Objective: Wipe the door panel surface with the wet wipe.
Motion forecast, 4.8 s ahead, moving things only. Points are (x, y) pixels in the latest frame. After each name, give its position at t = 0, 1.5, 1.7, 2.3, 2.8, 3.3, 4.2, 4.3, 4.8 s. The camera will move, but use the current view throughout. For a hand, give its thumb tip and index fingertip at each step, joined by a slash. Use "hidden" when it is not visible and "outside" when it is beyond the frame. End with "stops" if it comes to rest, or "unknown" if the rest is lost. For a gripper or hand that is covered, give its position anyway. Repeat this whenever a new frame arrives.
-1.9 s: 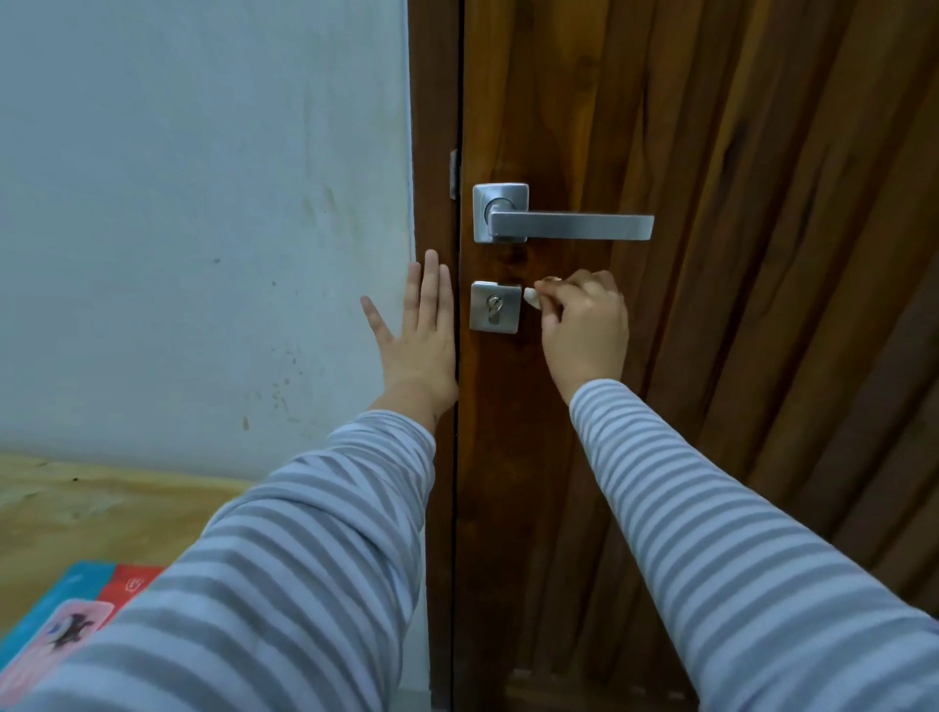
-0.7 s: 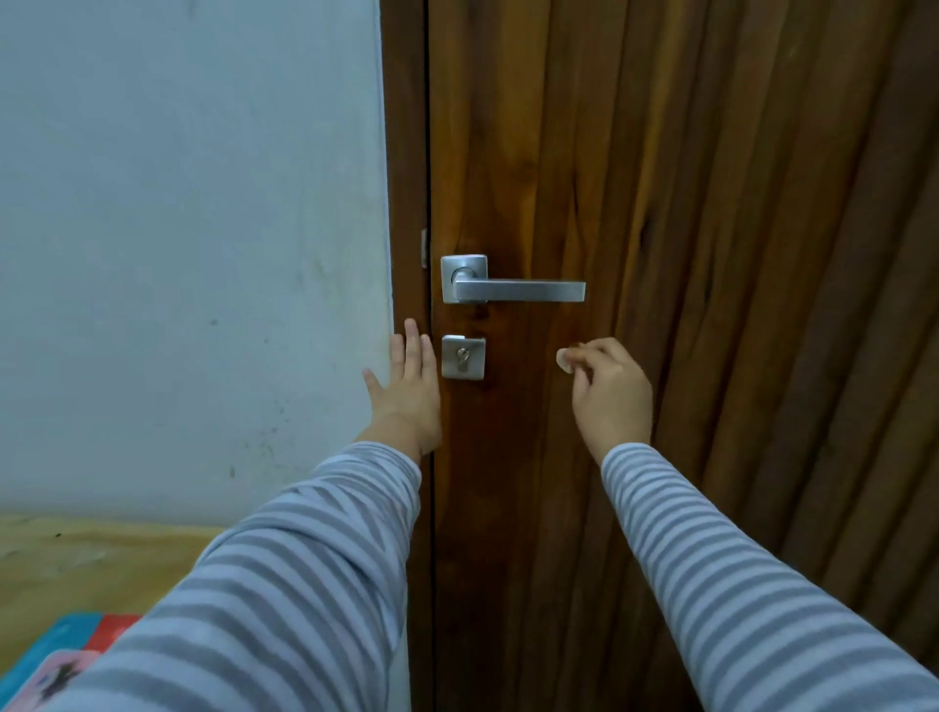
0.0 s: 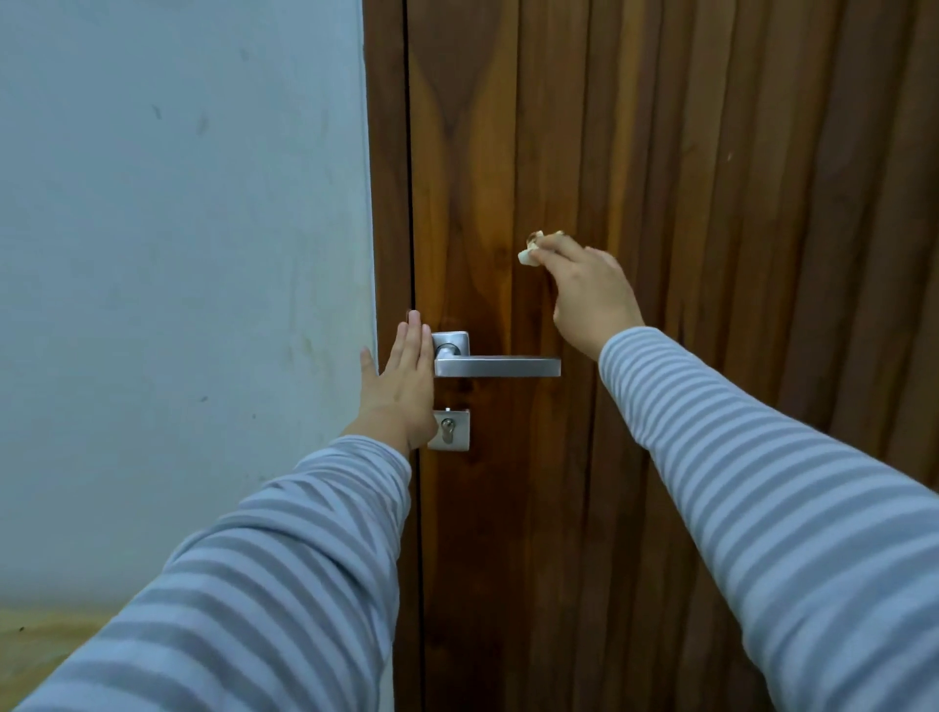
crumpled wet wipe: (530, 251) (516, 380) (516, 385) (513, 449) (510, 486) (586, 388) (546, 272) (546, 293) (544, 386)
left hand: (415, 409)/(421, 321) (448, 402)/(420, 324) (456, 398)/(419, 323) (474, 409)/(420, 324) (471, 409)/(419, 324) (495, 470)/(478, 407) (530, 437)/(505, 354) stops
right hand: (572, 291)/(536, 240) (531, 403)/(526, 380) (527, 403)/(526, 393) (521, 460)/(518, 460) (525, 497)/(517, 497) (600, 393)/(580, 376) (554, 265)/(553, 269) (553, 290)/(554, 295) (563, 395)/(551, 387)

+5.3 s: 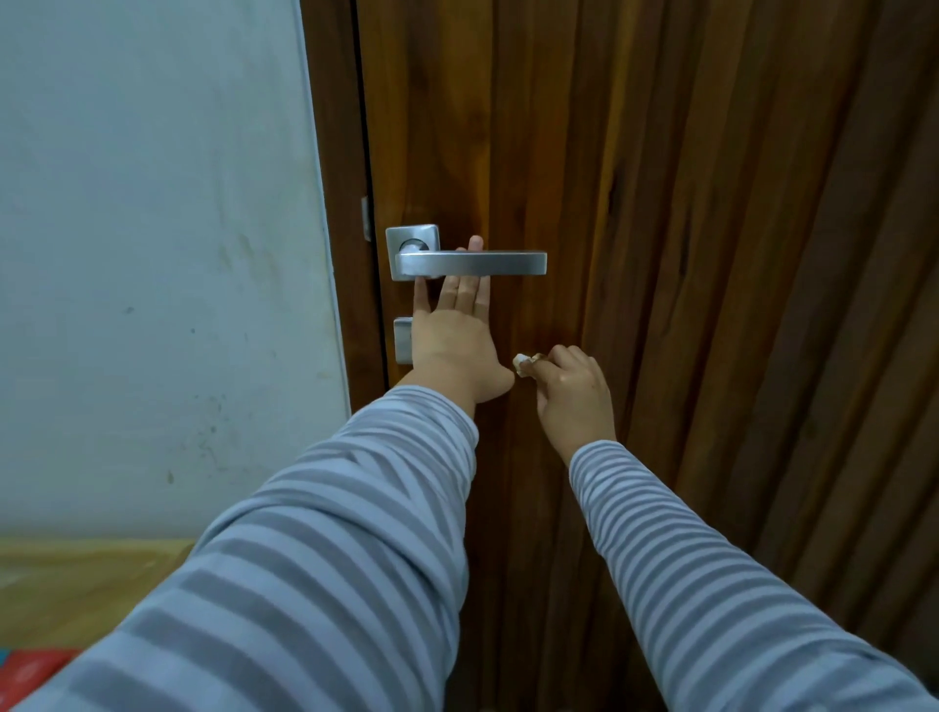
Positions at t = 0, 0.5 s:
crumpled wet wipe: (524, 364) (524, 386)
right hand: (545, 379)/(532, 369) (542, 404)/(529, 392)

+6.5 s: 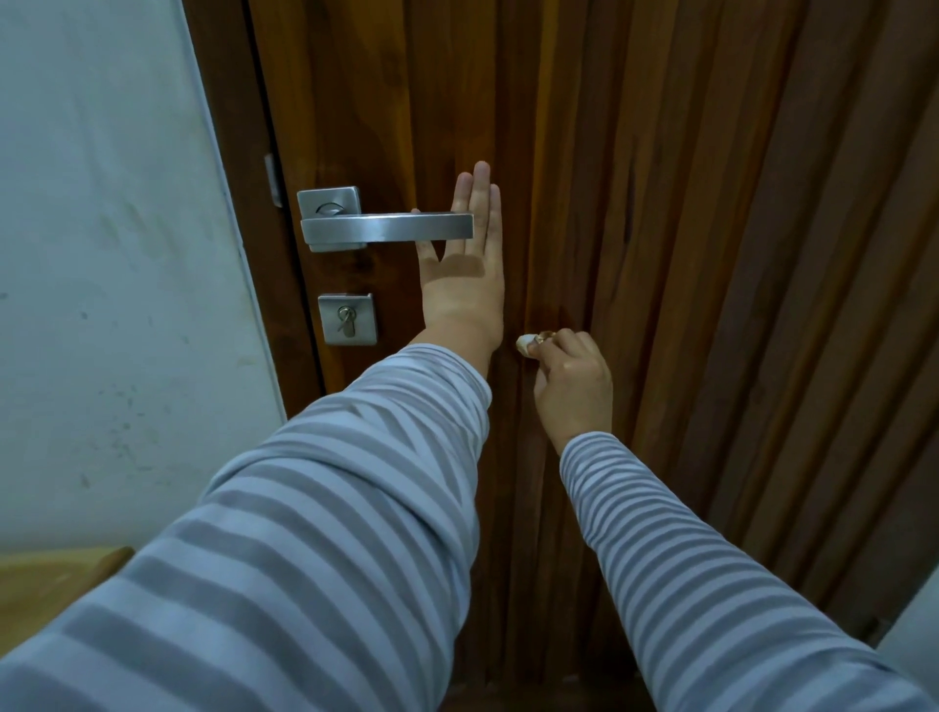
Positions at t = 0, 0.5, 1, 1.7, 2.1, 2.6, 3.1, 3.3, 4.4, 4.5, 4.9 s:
crumpled wet wipe: (530, 344) (569, 327) (616, 308) (620, 33) (598, 40) (587, 95) (574, 215) (570, 242) (558, 391) (562, 408) (632, 247)

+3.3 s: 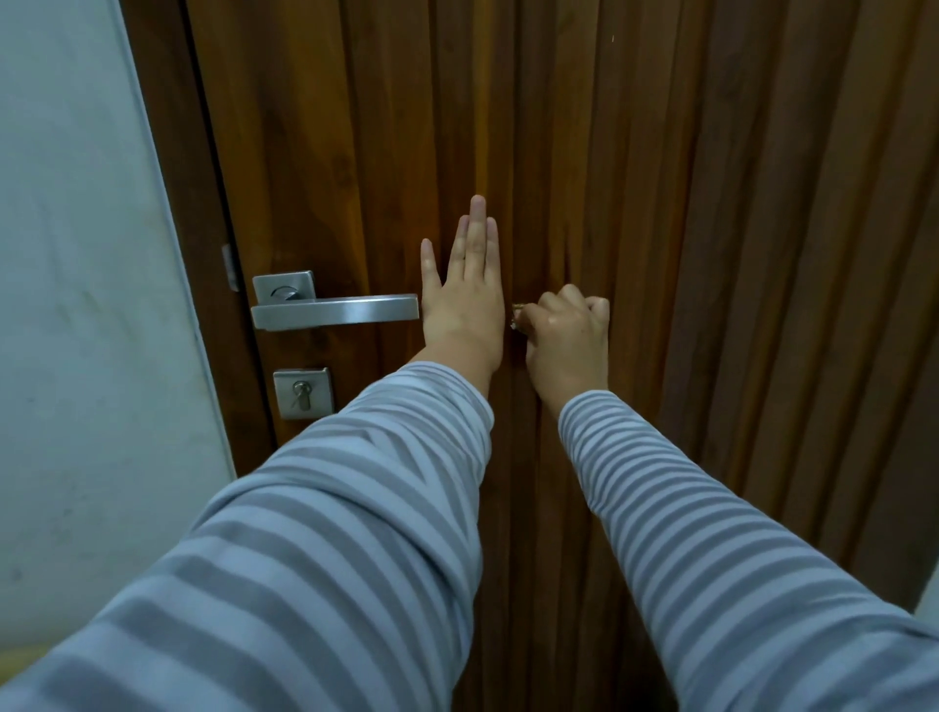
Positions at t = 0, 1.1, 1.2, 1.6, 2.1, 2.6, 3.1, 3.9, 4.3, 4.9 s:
crumpled wet wipe: (516, 316) (517, 457) (521, 473) (571, 321) (572, 138) (566, 170) (563, 260) (556, 382) (554, 417) (572, 477)
left hand: (484, 317)/(482, 214) (470, 325)/(482, 220) (470, 326)/(483, 220) (473, 326)/(483, 218) (480, 296)/(512, 191) (478, 300)/(510, 193) (480, 305)/(510, 195) stops
right hand: (540, 327)/(530, 327) (538, 472)/(523, 473) (547, 490)/(531, 490) (592, 325)/(569, 305) (597, 128)/(576, 110) (584, 160)/(571, 155) (583, 258)/(569, 255) (578, 392)/(564, 391) (574, 430)/(562, 422) (587, 481)/(571, 476)

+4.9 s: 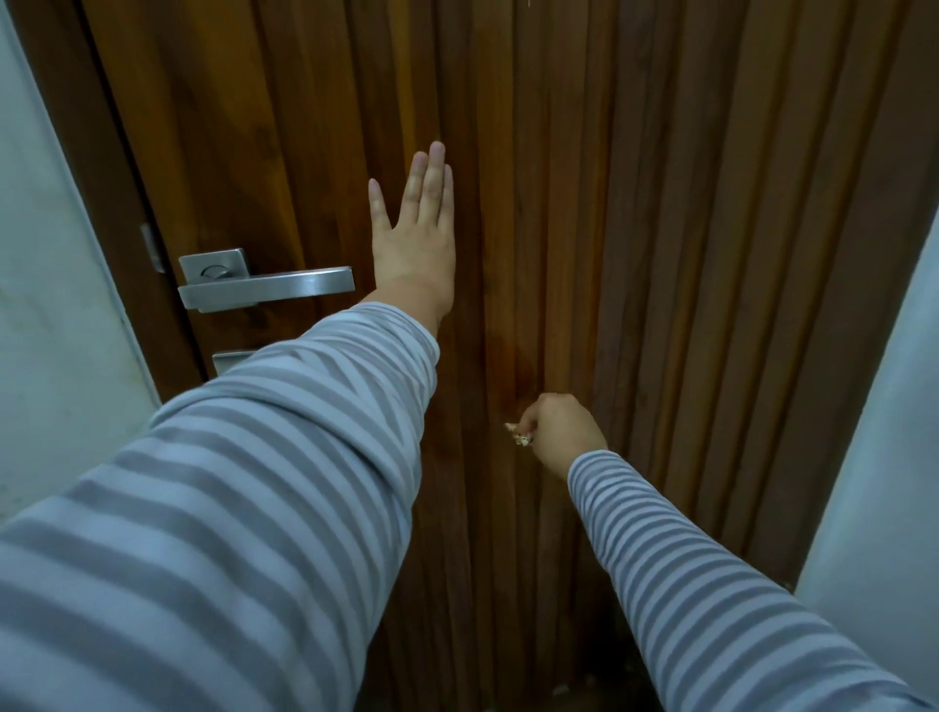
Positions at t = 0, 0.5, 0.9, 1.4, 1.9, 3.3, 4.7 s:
crumpled wet wipe: (519, 433) (567, 308) (527, 168) (518, 170) (520, 246) (524, 412) (545, 197)
left hand: (417, 277)/(440, 164) (461, 309)/(464, 201) (465, 314)/(464, 204) (463, 314)/(462, 204) (461, 315)/(462, 204) (455, 313)/(462, 204) (483, 285)/(490, 165)
right hand: (533, 435)/(519, 432) (593, 310)/(555, 302) (548, 157)/(534, 159) (533, 173)/(520, 154) (530, 249)/(518, 235) (536, 412)/(525, 405) (564, 187)/(546, 186)

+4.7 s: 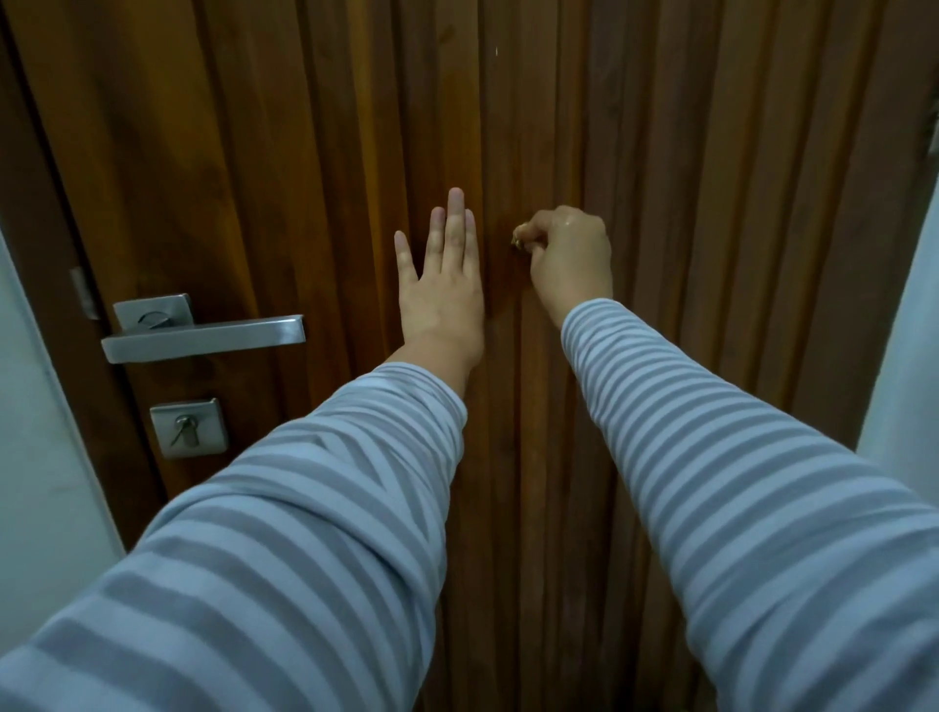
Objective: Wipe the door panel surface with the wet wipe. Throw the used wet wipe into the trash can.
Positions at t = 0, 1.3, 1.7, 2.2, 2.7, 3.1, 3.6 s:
crumpled wet wipe: (518, 242) (525, 431) (597, 478) (699, 523) (771, 593) outside outside
left hand: (454, 331)/(459, 210) (453, 329)/(460, 211) (465, 347)/(462, 212) (668, 485)/(673, 436) (732, 581)/(735, 554) (742, 704)/(749, 709) outside
right hand: (537, 233)/(518, 232) (545, 436)/(527, 436) (603, 473)/(593, 470) (698, 525)/(715, 508) (797, 613)/(847, 610) outside outside

